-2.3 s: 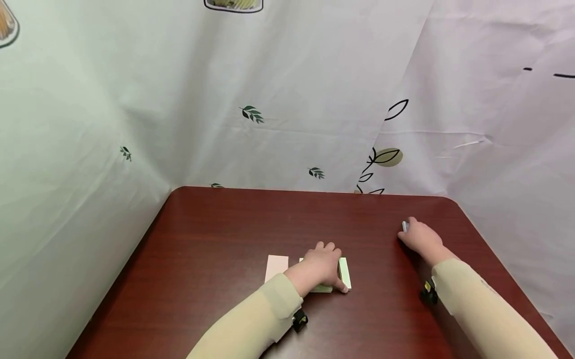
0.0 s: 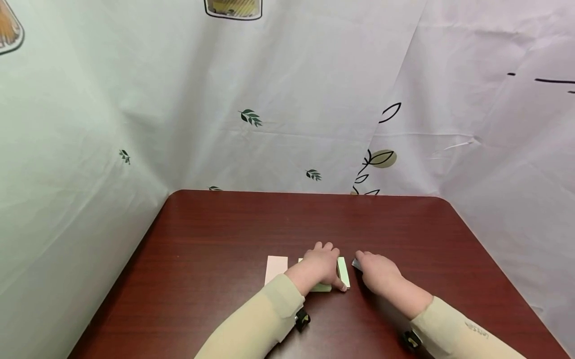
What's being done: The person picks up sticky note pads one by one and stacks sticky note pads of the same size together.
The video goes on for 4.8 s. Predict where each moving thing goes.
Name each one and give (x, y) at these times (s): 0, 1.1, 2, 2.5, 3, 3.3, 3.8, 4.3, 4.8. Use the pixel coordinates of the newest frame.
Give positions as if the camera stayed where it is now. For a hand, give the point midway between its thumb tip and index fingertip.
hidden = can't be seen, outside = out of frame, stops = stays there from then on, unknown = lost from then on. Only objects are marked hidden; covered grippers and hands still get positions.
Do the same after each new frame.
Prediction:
right hand: (361, 270) (366, 270) (359, 268) (358, 267) (356, 266) (354, 259) (354, 269) (356, 271) (350, 258)

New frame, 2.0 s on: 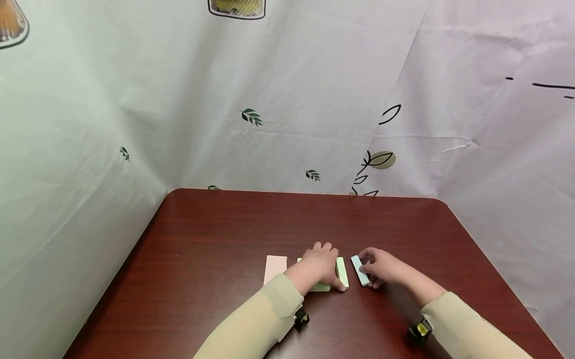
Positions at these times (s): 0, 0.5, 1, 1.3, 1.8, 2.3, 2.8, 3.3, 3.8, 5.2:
narrow light blue sticky note pad: (360, 270) (359, 271) (358, 271) (358, 271) (357, 270) (358, 271) (355, 266) (346, 269) stops
right hand: (357, 268) (357, 267) (355, 266) (353, 259) (353, 269) (355, 271) (349, 258) (342, 263) stops

